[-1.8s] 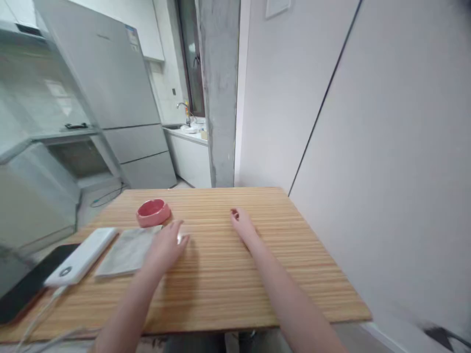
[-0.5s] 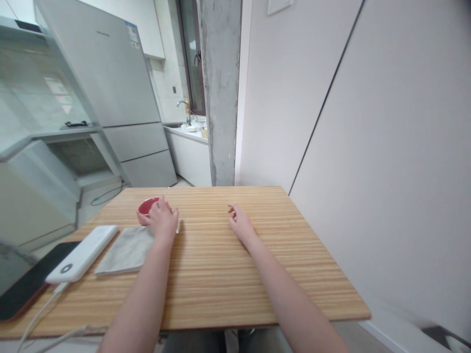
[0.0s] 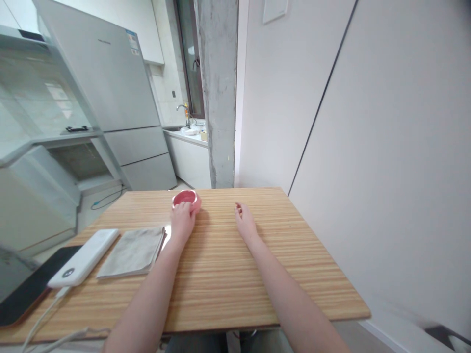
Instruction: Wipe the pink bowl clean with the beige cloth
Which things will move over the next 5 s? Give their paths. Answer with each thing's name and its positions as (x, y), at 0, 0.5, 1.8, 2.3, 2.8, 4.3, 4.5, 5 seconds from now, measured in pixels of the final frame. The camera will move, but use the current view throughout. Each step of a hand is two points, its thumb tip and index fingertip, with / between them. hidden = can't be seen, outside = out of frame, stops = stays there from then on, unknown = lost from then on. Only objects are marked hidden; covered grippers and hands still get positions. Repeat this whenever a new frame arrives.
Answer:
pink bowl: (186, 201) (229, 217) (228, 220) (223, 224) hidden (216, 209) (210, 207) (210, 207)
beige cloth: (133, 252) (133, 252) hidden (236, 210) (233, 215) (225, 217) (219, 217) (220, 217)
left hand: (193, 211)/(193, 211) (230, 231)/(230, 232) unknown
right hand: (236, 208)/(233, 204) (236, 210)/(234, 205) (236, 206)/(236, 202) (243, 203)/(242, 201) (228, 234)/(226, 226) (222, 226)/(214, 218) (220, 226)/(212, 222) (219, 224)/(215, 223)

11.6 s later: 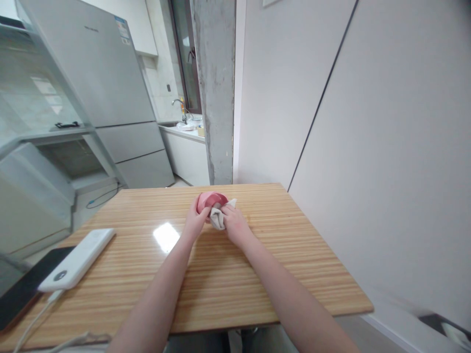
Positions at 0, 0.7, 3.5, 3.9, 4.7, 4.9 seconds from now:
pink bowl: (210, 203) (216, 203) (218, 217) (220, 212) (213, 211) (218, 210)
beige cloth: (219, 215) (223, 216) (228, 204) (231, 202) (224, 202) (230, 200)
left hand: (214, 205)/(204, 194) (219, 206)/(209, 200) (214, 204)/(216, 200) (213, 202)/(221, 201) (210, 202)/(215, 197) (212, 201)/(222, 201)
right hand: (220, 220)/(216, 220) (221, 219)/(216, 216) (229, 213)/(222, 205) (230, 211)/(224, 203) (224, 212)/(219, 202) (228, 210)/(225, 198)

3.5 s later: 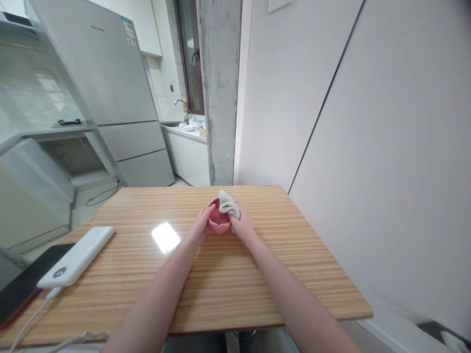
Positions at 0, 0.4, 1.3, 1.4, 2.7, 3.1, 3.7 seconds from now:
left hand: (215, 204)/(217, 200) (214, 202)/(222, 202) (211, 202)/(216, 198) (213, 202)/(223, 202) (218, 205)/(223, 201) (215, 203)/(224, 202) (221, 206)/(226, 203)
right hand: (230, 213)/(223, 205) (231, 212)/(225, 203) (224, 213)/(220, 202) (229, 210)/(226, 199) (233, 213)/(225, 203) (234, 211)/(229, 201) (237, 208)/(233, 198)

